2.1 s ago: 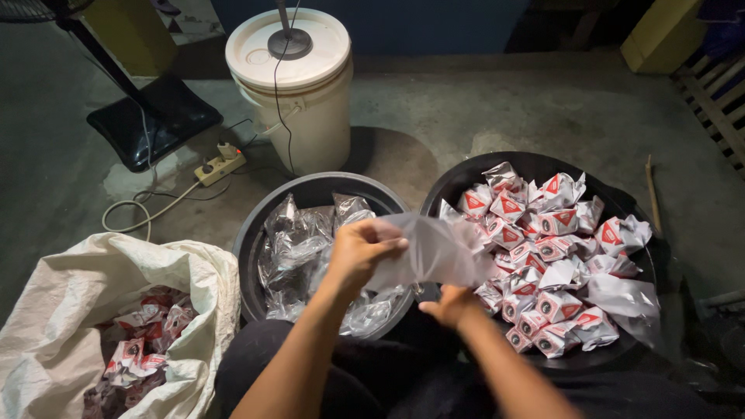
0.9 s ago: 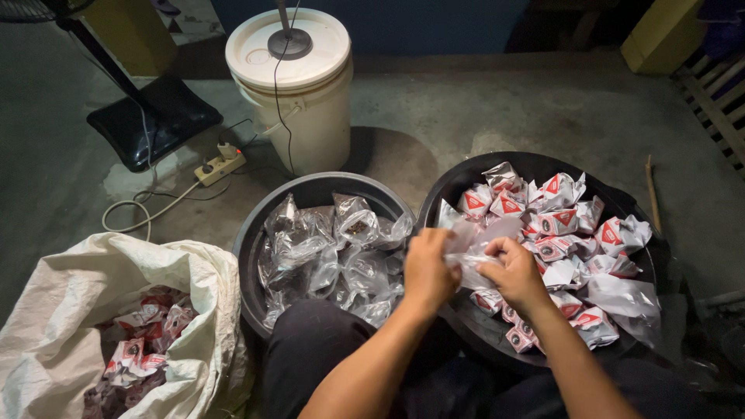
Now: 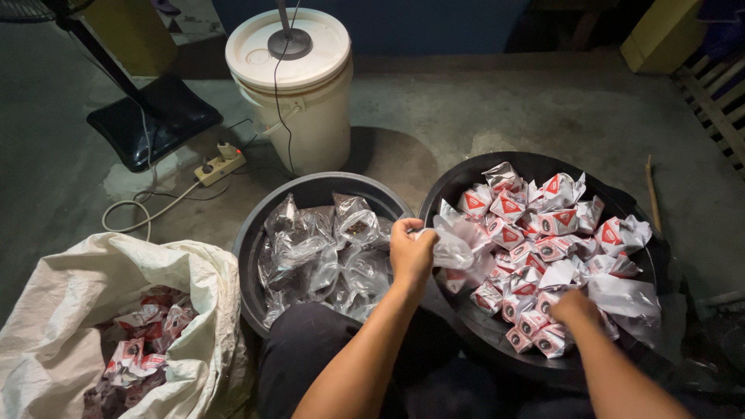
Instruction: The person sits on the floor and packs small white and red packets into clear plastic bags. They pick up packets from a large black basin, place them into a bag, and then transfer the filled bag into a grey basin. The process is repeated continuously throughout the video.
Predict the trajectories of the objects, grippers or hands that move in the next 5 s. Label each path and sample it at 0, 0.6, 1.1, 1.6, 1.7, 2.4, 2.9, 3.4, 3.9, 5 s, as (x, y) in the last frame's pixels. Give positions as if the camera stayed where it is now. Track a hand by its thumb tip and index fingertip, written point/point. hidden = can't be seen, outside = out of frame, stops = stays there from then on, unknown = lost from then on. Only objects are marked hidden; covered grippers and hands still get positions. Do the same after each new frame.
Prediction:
clear plastic bag: (448, 248) (440, 240) (421, 226) (426, 243) (423, 236) (454, 266) (466, 252) (465, 228) (493, 228) (469, 228)
white and red paper packet: (552, 340) (552, 339) (550, 258) (491, 251) (492, 250) (503, 255) (526, 245) (499, 255) (495, 264) (499, 260)
left hand: (432, 233)/(421, 223) (426, 231)/(423, 213) (484, 253)/(476, 236) (501, 260)/(495, 263) (482, 241)/(481, 256) (447, 234)/(451, 240) (458, 227)/(457, 231) (508, 300)/(513, 254) (493, 313)/(507, 273) (500, 311)/(512, 263)
right hand: (550, 311)/(570, 295) (530, 349)/(561, 318) (544, 289)/(569, 241) (477, 286)/(507, 240) (480, 277)/(509, 236) (515, 291)/(531, 236) (545, 285)/(562, 231) (538, 289)/(535, 218) (531, 297)/(511, 271) (555, 253)/(540, 243)

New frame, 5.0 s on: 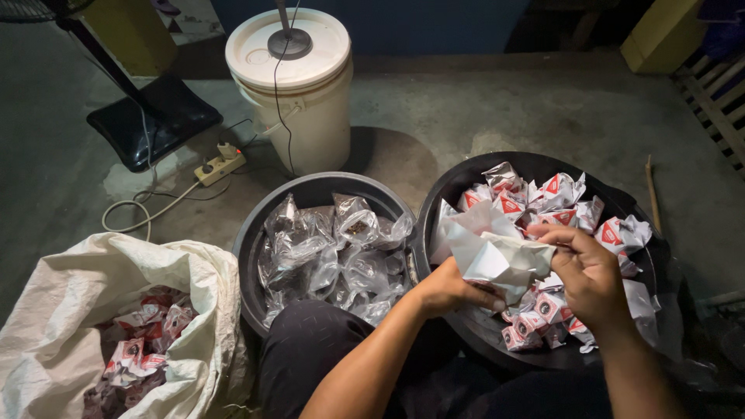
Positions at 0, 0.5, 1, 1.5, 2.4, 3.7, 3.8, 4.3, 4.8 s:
clear plastic bag: (468, 227) (466, 230) (460, 244) (463, 246) (454, 200) (443, 172) (442, 172) (447, 165) (439, 185)
white and red paper packet: (498, 258) (503, 255) (536, 248) (512, 256) (513, 242) (497, 244) (495, 247) (505, 242) (500, 247)
left hand: (499, 310)/(512, 262) (501, 303)/(511, 263) (447, 241)/(433, 230) (452, 233)/(454, 232) (458, 231)/(460, 220) (441, 223)/(429, 205) (448, 220)/(447, 204) (459, 228)/(475, 230) (462, 232)/(439, 246)
right hand: (554, 252)/(539, 242) (491, 289)/(512, 234) (538, 283)/(559, 232) (530, 285)/(542, 241) (519, 262)/(548, 238) (489, 267)/(518, 246) (483, 270)/(514, 246) (483, 259)/(528, 223) (494, 284)/(496, 248)

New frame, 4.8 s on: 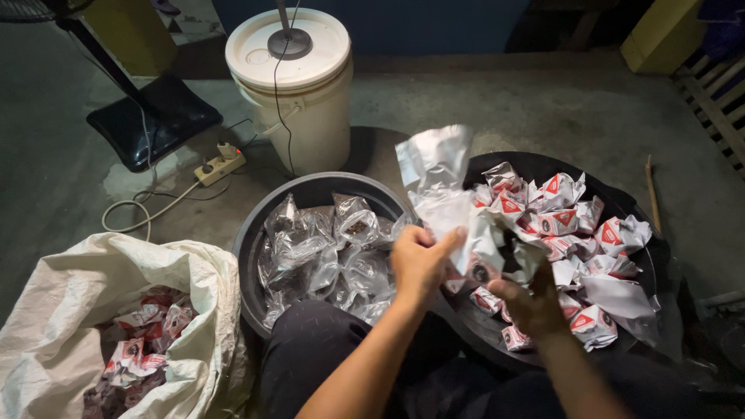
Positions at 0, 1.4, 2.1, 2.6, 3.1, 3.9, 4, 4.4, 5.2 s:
clear plastic bag: (438, 186) (425, 204) (494, 198) (433, 187) (404, 193) (378, 208) (377, 211) (282, 210) (328, 228)
white and red paper packet: (498, 248) (508, 248) (503, 261) (493, 248) (479, 244) (441, 242) (432, 246) (367, 262) (361, 268)
left hand: (460, 233)/(437, 246) (455, 233)/(454, 227) (467, 233)/(468, 236) (437, 220)/(438, 220) (408, 216)/(413, 218) (401, 229)/(405, 234) (390, 227)/(394, 232) (292, 226)/(295, 227) (311, 232)/(317, 235)
right hand: (492, 284)/(494, 249) (516, 269)/(527, 240) (505, 283)/(523, 247) (518, 257)/(513, 248) (516, 257)/(501, 239) (440, 283)/(450, 251) (429, 281)/(439, 250) (373, 286)/(392, 268) (368, 248)/(377, 239)

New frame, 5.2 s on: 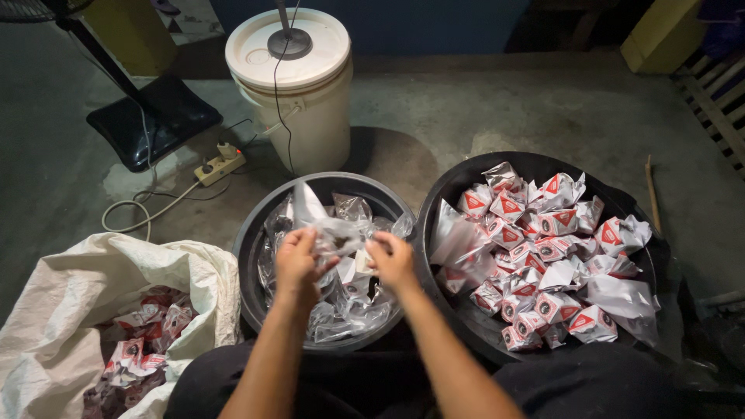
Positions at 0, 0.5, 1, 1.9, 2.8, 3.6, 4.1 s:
clear plastic bag: (327, 227) (374, 235) (403, 268) (399, 277) (307, 228) (370, 247) (312, 221)
white and red paper packet: (357, 272) (357, 272) (357, 272) (357, 272) (357, 272) (363, 277) (356, 256)
left hand: (310, 230)/(316, 233) (368, 258)/(361, 261) (388, 279)/(385, 272) (378, 268)/(369, 263) (280, 228)/(275, 223) (342, 236)/(337, 230) (280, 219)/(279, 210)
right hand: (368, 247)/(376, 237) (380, 245)/(388, 246) (424, 258)/(426, 255) (414, 282)/(418, 266) (374, 285)/(399, 260) (363, 288)/(371, 278) (370, 272)/(375, 265)

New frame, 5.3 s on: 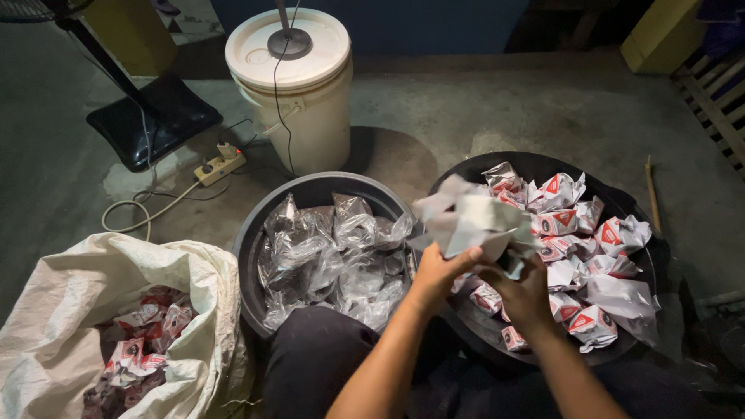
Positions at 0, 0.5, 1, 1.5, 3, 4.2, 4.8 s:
clear plastic bag: (436, 215) (446, 231) (456, 245) (465, 259) (411, 259) (441, 264) (443, 269)
white and red paper packet: (483, 230) (458, 257) (436, 248) (419, 239) (479, 257) (473, 257) (473, 262)
cream paper liner: (480, 216) (471, 231) (484, 207) (475, 315) stops
left hand: (473, 250)/(477, 239) (454, 256)/(470, 253) (432, 247)/(446, 244) (409, 241)/(422, 238) (401, 240)/(403, 234) (420, 227)/(430, 228) (425, 232)/(427, 233)
right hand: (479, 272)/(485, 252) (488, 228)/(488, 220) (528, 195)/(522, 195) (496, 278)/(512, 243) (494, 280)/(502, 252) (472, 272)/(490, 248) (471, 274)/(487, 249)

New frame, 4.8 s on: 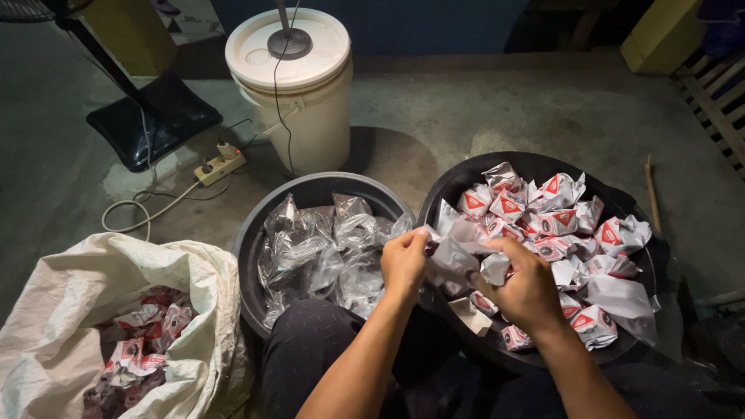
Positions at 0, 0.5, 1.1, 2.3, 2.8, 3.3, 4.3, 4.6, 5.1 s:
clear plastic bag: (442, 268) (446, 270) (447, 270) (443, 270) (442, 268) (437, 268) (435, 265) (429, 263) (426, 258)
white and red paper packet: (471, 261) (480, 257) (482, 257) (475, 251) (472, 253) (475, 253) (469, 248) (475, 239) (491, 223)
left hand: (424, 231)/(426, 232) (437, 234)/(443, 238) (434, 233)/(442, 237) (428, 235)/(434, 238) (423, 234)/(428, 238) (420, 233)/(427, 238) (414, 230)/(419, 234) (413, 230)/(422, 234) (411, 229)/(416, 232)
right hand: (469, 273)/(486, 248) (483, 276)/(498, 253) (485, 270)/(500, 251) (477, 269)/(492, 249) (473, 267)/(488, 243) (471, 261)/(496, 234) (470, 261)/(494, 234) (487, 252)/(511, 227) (509, 244)/(524, 229)

